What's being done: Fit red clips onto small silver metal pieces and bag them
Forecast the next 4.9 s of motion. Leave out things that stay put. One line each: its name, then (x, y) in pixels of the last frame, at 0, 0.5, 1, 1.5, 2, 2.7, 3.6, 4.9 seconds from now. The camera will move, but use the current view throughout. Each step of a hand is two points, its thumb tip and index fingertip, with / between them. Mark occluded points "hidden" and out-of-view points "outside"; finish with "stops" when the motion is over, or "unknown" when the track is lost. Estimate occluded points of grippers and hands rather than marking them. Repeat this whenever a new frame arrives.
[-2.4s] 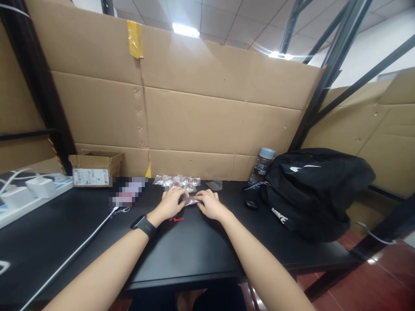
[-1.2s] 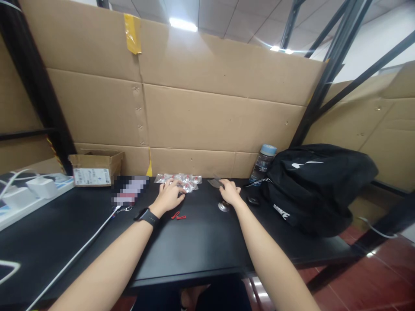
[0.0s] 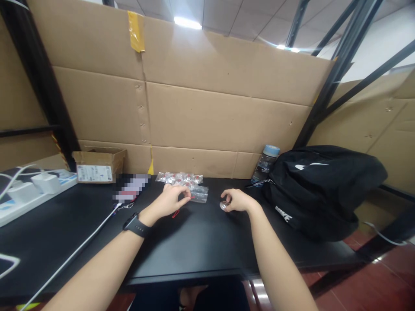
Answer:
round silver metal piece: (224, 205) (220, 206) (215, 201) (196, 192) (195, 190) (197, 191) (204, 213) (203, 212)
red clip: (189, 196) (190, 193) (190, 192) (193, 191) (196, 189) (196, 192) (205, 209) (204, 210)
red clip: (176, 213) (176, 213) (176, 213) hidden hidden hidden (179, 215) (186, 200)
left hand: (190, 197)/(190, 199) (190, 194)/(192, 195) (192, 193)/(191, 195) (193, 190)/(195, 192) (191, 190)/(193, 191) (194, 192)/(195, 193) (180, 212)/(176, 211) (186, 200)/(187, 201)
right hand: (226, 212)/(220, 200) (225, 214)/(216, 202) (218, 209)/(211, 197) (198, 200)/(198, 185) (195, 198)/(199, 183) (198, 194)/(203, 181) (207, 205)/(202, 199) (223, 212)/(214, 200)

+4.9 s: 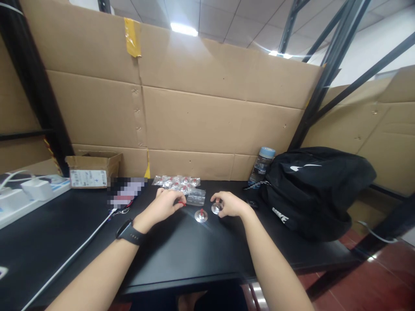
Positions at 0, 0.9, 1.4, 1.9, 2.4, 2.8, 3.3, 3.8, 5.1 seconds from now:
round silver metal piece: (201, 216) (201, 216) (201, 216) (201, 216) (201, 216) (201, 216) (201, 216) (201, 216) (194, 200)
round silver metal piece: (216, 208) (197, 192) (192, 192) (194, 192) (192, 195) (193, 195) (195, 198) (192, 202) (193, 195)
red clip: (184, 203) (192, 192) (189, 191) (190, 192) (190, 193) (192, 195) (192, 200) (192, 206) hidden
left hand: (183, 203)/(184, 205) (193, 193)/(192, 196) (191, 191)/(193, 192) (190, 192)/(191, 192) (189, 191)/(189, 193) (191, 194)/(192, 194) (193, 198)/(195, 198) (193, 209)/(191, 214) (192, 198)/(192, 198)
right hand: (221, 215)/(211, 202) (199, 202)/(204, 181) (192, 203)/(199, 184) (192, 199)/(196, 191) (193, 198)/(193, 192) (196, 194)/(195, 195) (196, 199)/(194, 201) (194, 204)/(194, 205) (196, 198)/(194, 191)

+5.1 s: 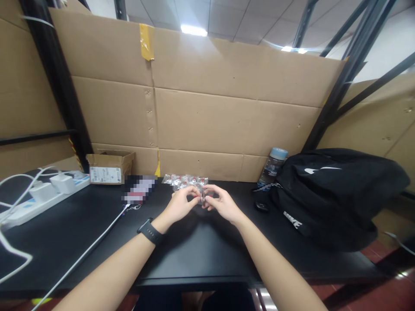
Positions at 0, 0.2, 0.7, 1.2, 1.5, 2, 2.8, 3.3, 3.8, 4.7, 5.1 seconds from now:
round silver metal piece: (203, 200) (204, 203) (212, 200) (215, 199) (216, 198) (221, 204) (218, 211) (214, 206) (208, 206) hidden hidden
left hand: (201, 198)/(201, 198) (201, 201)/(201, 201) (197, 209)/(200, 202) (199, 217)/(204, 208) (200, 222)/(204, 217) (203, 221)/(209, 211) (204, 226)/(210, 217) (204, 227)/(210, 217) (206, 224)/(211, 217) (195, 199)/(197, 202) (198, 203)/(197, 203)
right hand: (205, 198)/(203, 191) (205, 201)/(200, 195) (206, 209)/(204, 194) (208, 207)/(207, 194) (209, 205)/(208, 193) (218, 214)/(215, 200) (217, 220)/(216, 209) (211, 217)/(212, 203) (214, 208)/(208, 196) (213, 202)/(209, 198) (210, 205)/(211, 203)

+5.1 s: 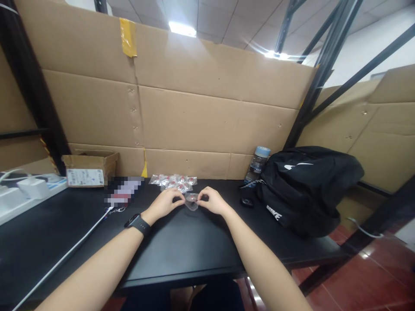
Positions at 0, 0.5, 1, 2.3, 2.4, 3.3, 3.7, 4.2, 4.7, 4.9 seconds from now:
clear plastic bag: (191, 201) (192, 197) (191, 200) (195, 190) stops
left hand: (186, 201)/(185, 201) (182, 197)/(180, 203) (184, 199)/(187, 199) (184, 198)/(186, 190) (183, 198)/(186, 193) (169, 192)/(159, 183) (169, 187)/(162, 176) (164, 180)/(163, 172) (142, 186)/(125, 177) (140, 186)/(124, 176)
right hand: (198, 203)/(199, 201) (198, 198)/(200, 203) (194, 205)/(191, 198) (203, 192)/(202, 189) (202, 190)/(201, 190) unknown

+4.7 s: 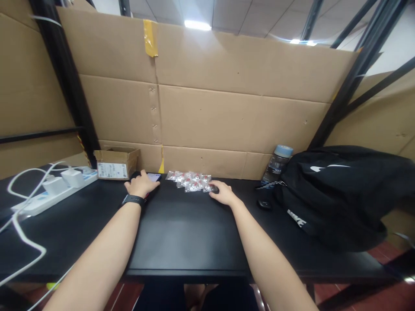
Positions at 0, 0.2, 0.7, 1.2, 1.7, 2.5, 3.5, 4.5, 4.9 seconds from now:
clear plastic bag: (206, 187) (206, 187) (206, 190) (205, 192) (206, 191) (209, 198) (209, 190) (236, 182) (239, 182)
left hand: (159, 182)/(144, 172) (157, 181)/(143, 172) (158, 183)/(152, 174) (184, 182)/(184, 174) (163, 183)/(155, 177) (162, 184)/(156, 177) (206, 186)/(210, 184) (201, 199)/(205, 194) (199, 198)/(204, 184)
right hand: (211, 194)/(209, 183) (211, 195)/(208, 185) (210, 195)/(208, 189) (207, 200)/(207, 192) (207, 195)/(206, 190) (213, 184)/(211, 186) (214, 176)/(216, 171) (236, 187)/(237, 179) (208, 208)/(204, 195)

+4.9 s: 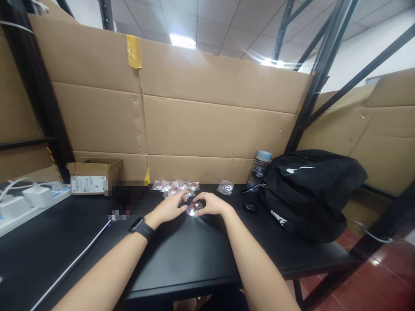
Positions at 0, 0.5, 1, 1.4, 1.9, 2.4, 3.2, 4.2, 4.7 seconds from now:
round silver metal piece: (198, 206) (198, 206) (198, 206) (198, 206) (199, 209) (198, 197) (194, 199) (208, 205) (208, 205)
round silver metal piece: (191, 211) (191, 210) (193, 193) (205, 202) (207, 204) (203, 198) hidden hidden hidden
red clip: hidden hidden (197, 209) (197, 209) (198, 209) (200, 198) (191, 198) (180, 208) (182, 213)
red clip: hidden hidden (189, 196) (178, 207) hidden hidden hidden hidden hidden
left hand: (187, 207)/(191, 192) (182, 205)/(185, 204) (190, 196)/(189, 199) (175, 207)/(176, 208) (197, 209)/(200, 213) (194, 199)/(195, 202) (190, 195)/(190, 198) (178, 208)/(176, 208) (179, 215)/(180, 215)
right hand: (196, 216)/(192, 203) (191, 218)/(187, 204) (188, 198)/(191, 187) (204, 206)/(202, 195) (206, 213)/(202, 201) (194, 211)/(191, 195) (188, 209)/(187, 196) (206, 213)/(205, 202) (207, 212)/(205, 201)

